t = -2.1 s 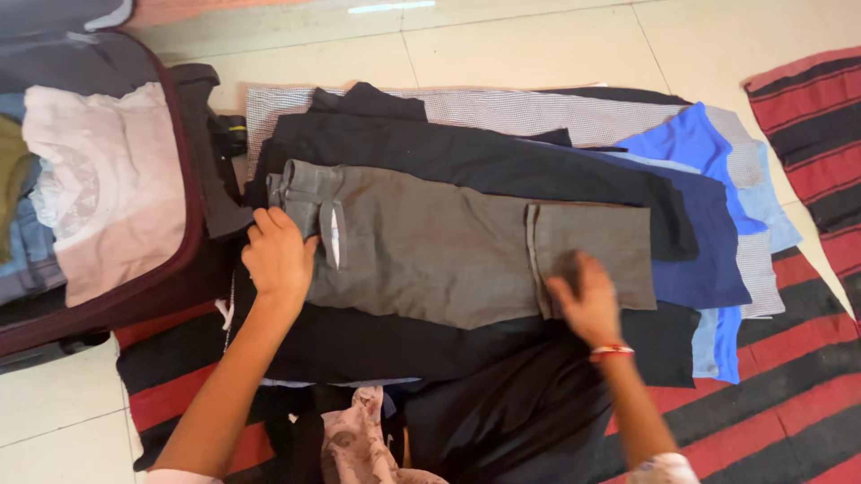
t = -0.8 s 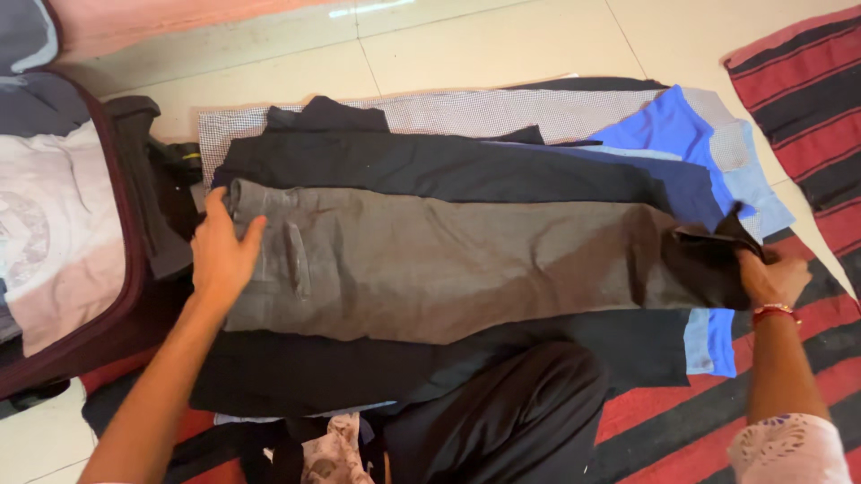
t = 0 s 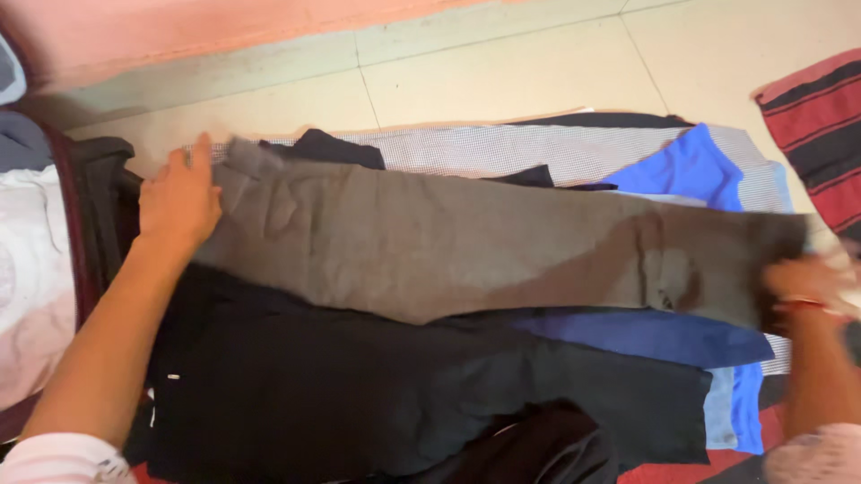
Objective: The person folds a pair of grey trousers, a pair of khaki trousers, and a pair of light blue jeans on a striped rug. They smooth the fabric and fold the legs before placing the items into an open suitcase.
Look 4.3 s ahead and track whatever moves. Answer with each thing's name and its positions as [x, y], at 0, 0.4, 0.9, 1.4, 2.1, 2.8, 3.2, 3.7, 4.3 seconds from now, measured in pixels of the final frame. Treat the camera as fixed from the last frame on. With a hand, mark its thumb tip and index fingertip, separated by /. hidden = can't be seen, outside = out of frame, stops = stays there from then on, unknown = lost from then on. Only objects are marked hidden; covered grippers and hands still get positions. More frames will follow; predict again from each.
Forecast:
grey trousers: [478, 249] [467, 247] [465, 245] [468, 243] [409, 268] [414, 322] [407, 350] [403, 346] [398, 342]
left hand: [219, 187]/[197, 141] [251, 190]/[245, 168] [261, 175]/[273, 158] [238, 240]/[255, 223] [210, 369]/[241, 336] [166, 437]/[184, 425] [159, 436]/[198, 415] [170, 438]/[196, 418] [191, 470]/[197, 452]
right hand: [747, 245]/[785, 227] [632, 262]/[663, 251] [626, 252]/[654, 242] [642, 250]/[668, 239] [613, 270]/[608, 260] [681, 416]/[706, 413] [717, 440]/[740, 422] [691, 452]/[698, 439] [637, 372]/[688, 371]

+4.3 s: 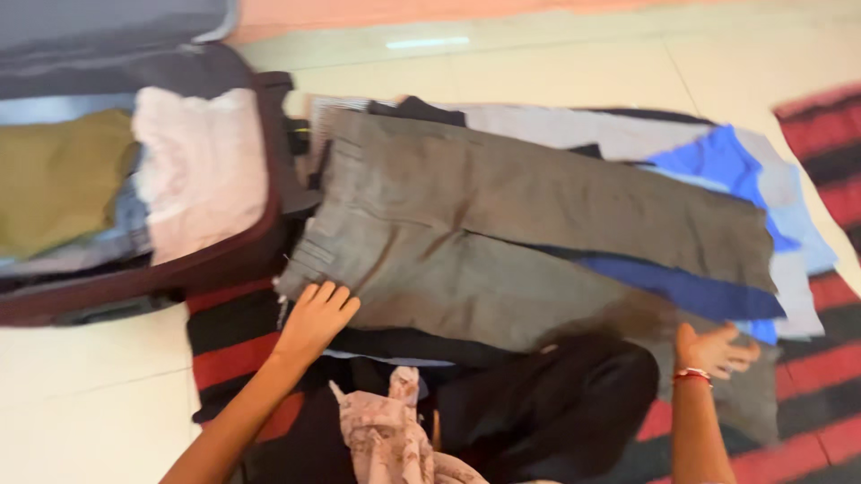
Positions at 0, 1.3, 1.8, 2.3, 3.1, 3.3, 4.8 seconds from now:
grey trousers: [511, 242] [470, 213] [470, 213] [471, 205] [471, 206] [460, 200] [513, 250]
open maroon suitcase: [114, 175] [41, 161] [30, 156] [194, 209] stops
left hand: [342, 316]/[349, 303] [194, 247]/[218, 257] [172, 245]/[185, 264] [311, 266]/[274, 249] [311, 285]/[299, 276] [313, 290]/[305, 288] [302, 311]/[290, 315]
right hand: [685, 320]/[729, 321] [299, 206]/[304, 185] [289, 208]/[284, 179] [370, 139]/[364, 113] [358, 135]/[377, 118] [349, 104]/[362, 94] [602, 356]/[621, 316]

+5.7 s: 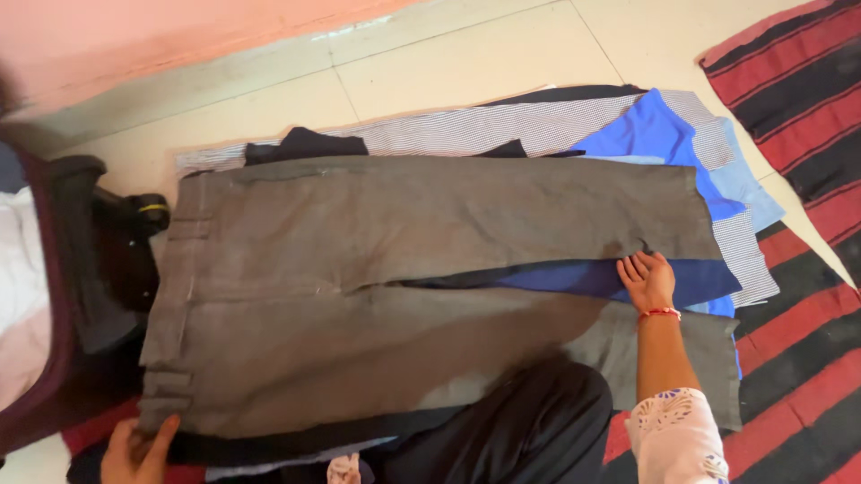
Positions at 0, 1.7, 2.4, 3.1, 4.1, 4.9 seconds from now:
grey trousers: [417, 280] [400, 281] [392, 289] [381, 290] stops
right hand: [643, 249]/[656, 241] [663, 212]/[718, 193] [604, 226]/[621, 209] [399, 270]/[394, 236] [262, 316]/[251, 279] [244, 483]/[216, 451]

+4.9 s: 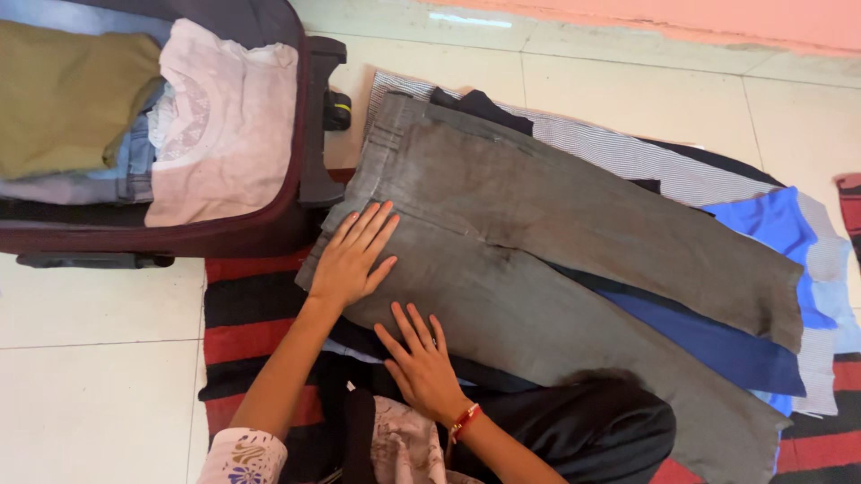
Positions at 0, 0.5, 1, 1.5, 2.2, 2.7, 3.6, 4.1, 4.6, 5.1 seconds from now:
left hand: [394, 258]/[394, 215] [338, 280]/[307, 261] [318, 275]/[306, 280] [331, 271]/[318, 281] [317, 264]/[303, 278] [316, 266]/[303, 278] [318, 268]/[308, 276] [336, 279]/[316, 288] [340, 244]/[338, 241] [340, 233]/[338, 233]
right hand: [388, 362]/[379, 324] [451, 350]/[446, 316] [409, 340]/[409, 315] [455, 349]/[452, 332] [478, 374]/[471, 347] [523, 383]/[519, 360] [438, 336]/[442, 299] [352, 238]/[359, 212] [364, 227]/[367, 220] [355, 236]/[356, 226]

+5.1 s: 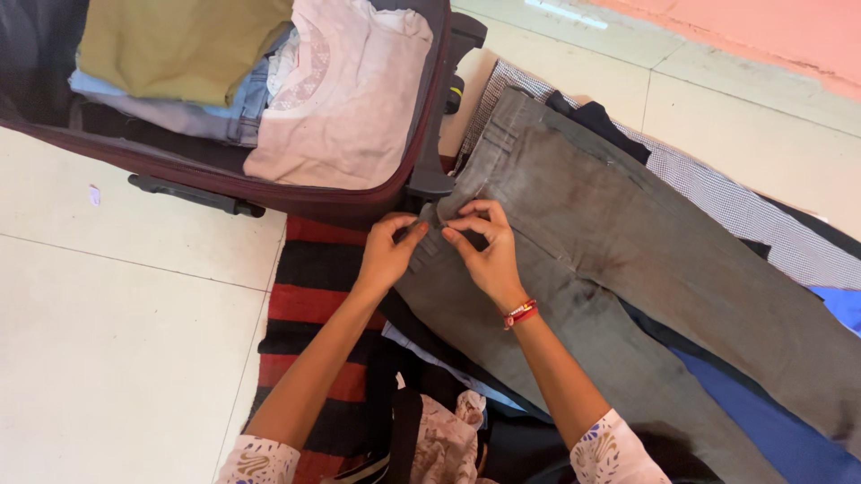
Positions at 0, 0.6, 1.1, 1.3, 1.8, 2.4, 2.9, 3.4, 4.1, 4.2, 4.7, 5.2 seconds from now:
grey trousers: [626, 296] [629, 300] [625, 297] [628, 296] [626, 295] [625, 292] [611, 290] [606, 286] [629, 296] [624, 295] [635, 318] [582, 294]
left hand: [426, 225]/[422, 223] [425, 224]/[423, 220] [420, 222]/[424, 223] [419, 222]/[422, 223] [418, 226]/[419, 224] [425, 226]/[420, 226] [421, 225]/[415, 224] [418, 229]/[409, 224] [386, 260]/[379, 265] [382, 260]/[375, 259] [481, 318]/[494, 273] [470, 311]/[483, 268]
right hand: [444, 235]/[448, 224] [434, 237]/[445, 228] [429, 232]/[449, 222] [428, 232]/[446, 226] [430, 228]/[446, 221] [499, 144]/[489, 125] [506, 117]/[499, 98] [524, 76]/[536, 74] [440, 312]/[439, 277] [417, 375]/[405, 339] [528, 415]/[521, 393] outside

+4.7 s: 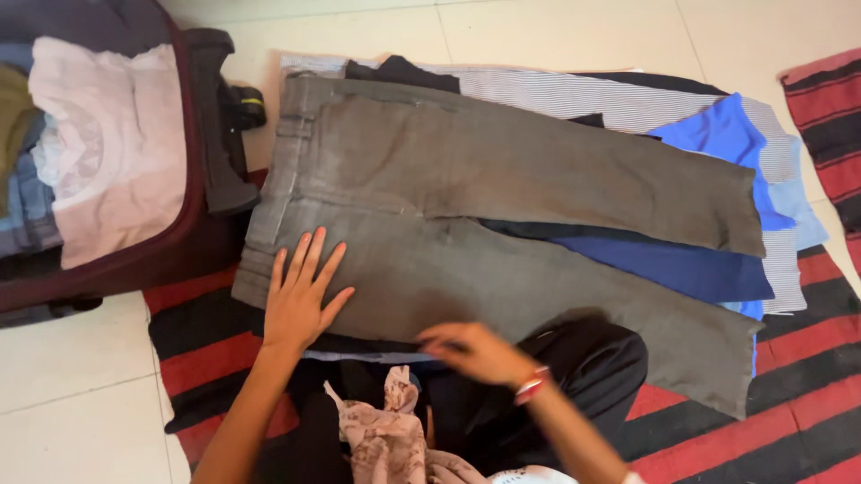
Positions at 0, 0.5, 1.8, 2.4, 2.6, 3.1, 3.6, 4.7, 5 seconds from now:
grey trousers: [491, 222] [478, 223] [487, 225] [490, 219] [490, 213] [502, 207] stops
folded khaki trousers: [12, 121] [12, 121] [12, 121] [12, 121] [12, 121] [12, 121] outside [104, 106] [311, 192]
left hand: [352, 287]/[341, 242] [343, 286]/[333, 242] [246, 276]/[247, 279] [245, 276]/[244, 281] [240, 276]/[240, 275] [137, 270]/[127, 278] outside [196, 190]/[171, 149] [303, 262]/[295, 196]
right hand: [438, 351]/[426, 335] [675, 346]/[681, 339] [352, 340]/[341, 316] [329, 342]/[317, 335] [296, 328]/[288, 322] [188, 262]/[136, 214] [193, 251]/[151, 209] [219, 249]/[233, 164] [381, 219]/[376, 194]

